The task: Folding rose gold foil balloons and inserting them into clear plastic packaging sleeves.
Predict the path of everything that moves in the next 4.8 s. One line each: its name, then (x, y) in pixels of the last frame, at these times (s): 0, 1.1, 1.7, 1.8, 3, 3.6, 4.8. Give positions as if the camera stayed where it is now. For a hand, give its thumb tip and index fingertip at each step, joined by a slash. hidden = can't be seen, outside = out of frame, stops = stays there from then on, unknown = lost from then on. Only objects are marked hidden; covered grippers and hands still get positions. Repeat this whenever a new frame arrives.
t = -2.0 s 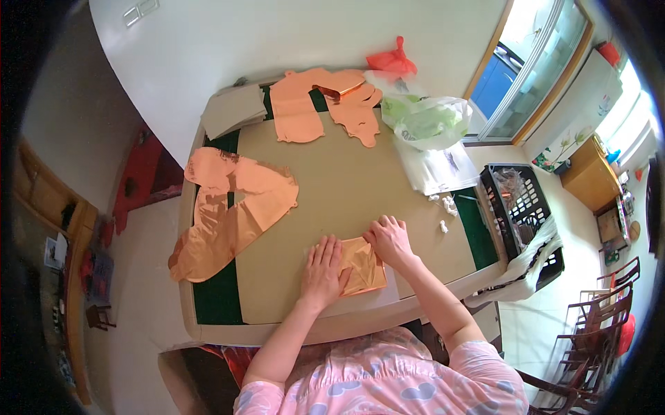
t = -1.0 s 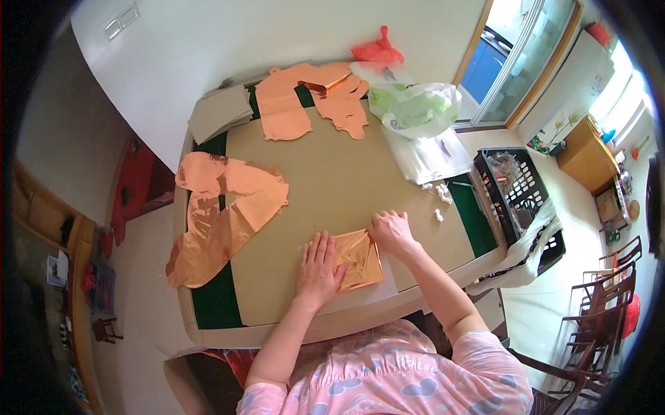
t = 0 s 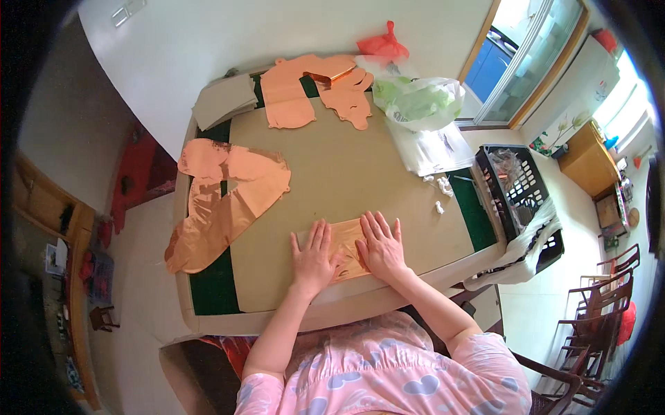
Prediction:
cardboard backing card: (355, 281) (372, 299) (420, 278) (433, 275) (338, 213) stops
left hand: (341, 253)/(328, 225) (328, 246)/(315, 221) unknown
right hand: (360, 241)/(366, 217) (382, 214)/(389, 207) (441, 216)/(441, 210) (456, 212)/(457, 205) (357, 233)/(361, 209) stops

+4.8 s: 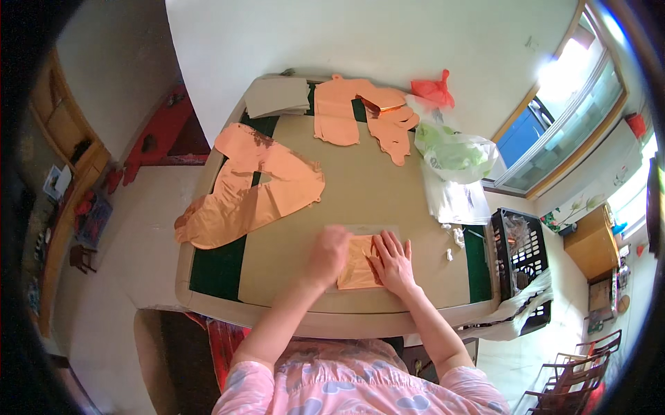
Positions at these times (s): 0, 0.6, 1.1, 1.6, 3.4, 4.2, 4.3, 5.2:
rose gold foil balloon: (361, 262) (364, 261) (366, 262) (361, 261) (365, 260) (368, 262) (367, 262) (410, 285)
cardboard backing card: (362, 230) (362, 230) (362, 230) (362, 230) (362, 230) (381, 254) (381, 255) (420, 280)
clear plastic sleeve with printed text: hidden hidden hidden hidden (380, 172) (368, 175) (368, 175) (361, 212)
left hand: (345, 245)/(345, 236) (360, 270)/(353, 240) (357, 271)/(351, 242) (340, 268)/(333, 237) (314, 237)/(318, 228) (348, 277)/(351, 254) (347, 277)/(350, 254) (356, 260)/(360, 245)
right hand: (372, 260)/(379, 237) (371, 260)/(379, 237) (371, 257)/(379, 236) (377, 253)/(386, 232) (392, 207)/(388, 201) (399, 227)/(401, 226) (399, 231)/(400, 231) (435, 282)/(441, 274)

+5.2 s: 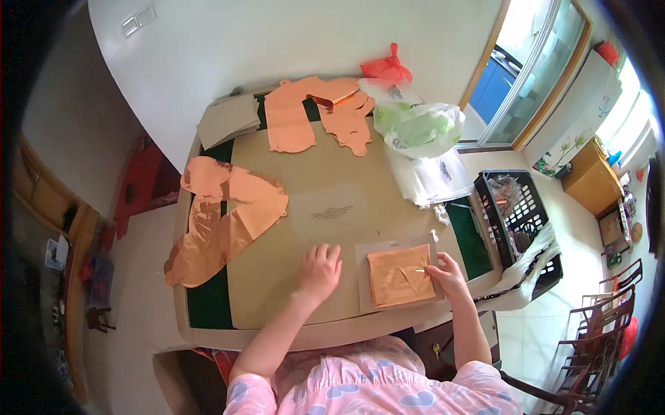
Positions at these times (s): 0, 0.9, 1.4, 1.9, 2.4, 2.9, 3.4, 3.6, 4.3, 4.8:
rose gold foil balloon: (400, 276) (389, 271) (385, 266) (405, 266) (404, 264) (399, 261) (401, 267) (419, 270) (364, 286) (359, 288)
cardboard backing card: (398, 276) (396, 280) (400, 282) (421, 277) (432, 274) (450, 274) (448, 279) (462, 281) (399, 302) (389, 304)
clear plastic sleeve with printed text: (330, 216) (330, 218) (331, 212) (335, 209) (334, 208) (342, 206) (334, 221) (333, 223) (342, 231) (334, 232)
left hand: (337, 265)/(337, 249) (327, 245)/(327, 239) (331, 240)/(333, 234) (333, 237)/(334, 233) (346, 234)/(341, 227) (333, 228)/(333, 226) (340, 236)/(340, 236) (341, 241)/(340, 241) (349, 248)/(348, 245) (344, 249)/(343, 248)
right hand: (426, 267)/(431, 257) (415, 263)/(424, 248) (411, 258)/(418, 241) (430, 260)/(437, 244) (429, 257)/(436, 241) (420, 255)/(428, 239) (423, 261)/(433, 243) (445, 264)/(452, 246) (383, 276)/(396, 248) (379, 274)/(389, 244)

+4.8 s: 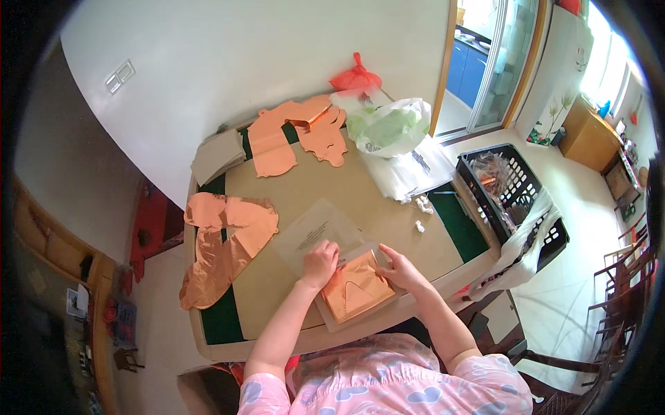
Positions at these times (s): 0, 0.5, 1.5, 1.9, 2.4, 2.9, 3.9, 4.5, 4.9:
rose gold foil balloon: (356, 287) (357, 285) (351, 277) (345, 279) (347, 271) (349, 268) (344, 244) (355, 257) (356, 271)
cardboard backing card: (356, 289) (357, 287) (350, 279) (346, 282) (349, 274) (350, 271) (346, 248) (357, 259) (358, 273)
clear plastic sleeve with printed text: (318, 238) (314, 236) (319, 237) (309, 237) (309, 237) (315, 229) (310, 213) (326, 218) (319, 215)
left hand: (337, 253)/(336, 253) (337, 252)/(336, 251) (308, 266)/(309, 262) (319, 294)/(317, 284) (326, 283)/(321, 271) (317, 271)/(323, 255) (312, 253)/(310, 233) (319, 237)/(320, 223) (319, 244)/(317, 226)
right hand: (375, 271)/(380, 242) (374, 269)/(378, 239) (377, 267)/(375, 241) (356, 276)/(344, 260) (346, 262)/(337, 246) (366, 298)/(341, 285) (375, 223)/(380, 221) (389, 245)/(393, 236) (395, 263)/(396, 248)

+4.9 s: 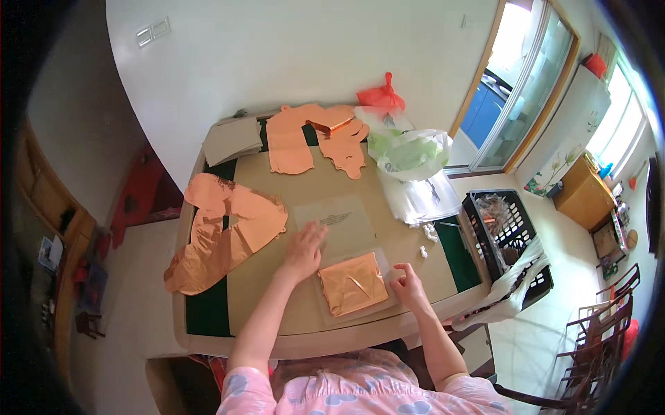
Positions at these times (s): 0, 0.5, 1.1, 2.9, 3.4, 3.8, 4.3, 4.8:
rose gold foil balloon: (352, 284) (359, 283) (326, 262) (319, 234) stops
cardboard backing card: (354, 286) (359, 293) (388, 291) (401, 299) stops
clear plastic sleeve with printed text: (335, 223) (334, 203) stops
left hand: (321, 251)/(323, 233) (329, 283)/(335, 276) (296, 255)/(298, 258) (327, 281)/(327, 263) (315, 262)/(315, 246) (315, 243)/(309, 224) (317, 244)/(312, 224) (317, 244)/(314, 228)
right hand: (391, 283)/(395, 268) (391, 282)/(393, 269) (422, 291)/(426, 276) (369, 274)/(358, 259) (359, 255)/(353, 241) (357, 244)/(350, 229) (346, 248)/(339, 237) (362, 257)/(348, 248)

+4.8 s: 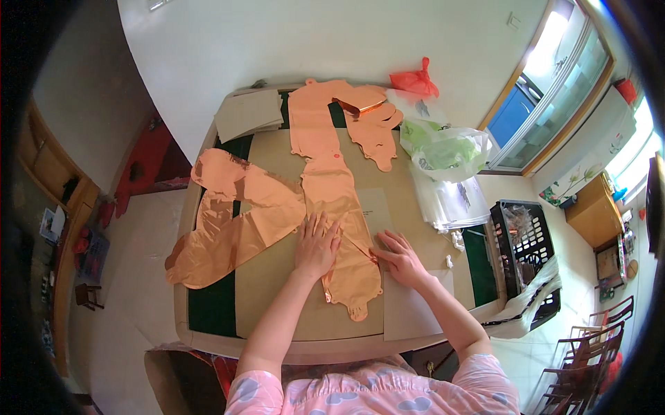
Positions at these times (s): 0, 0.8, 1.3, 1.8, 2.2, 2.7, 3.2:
right hand: (385, 259)/(372, 249) (376, 243)/(363, 226) (371, 238)/(362, 225) (402, 279)/(381, 269) (361, 236)/(355, 220) (360, 230)/(356, 216) (401, 280)/(402, 271)

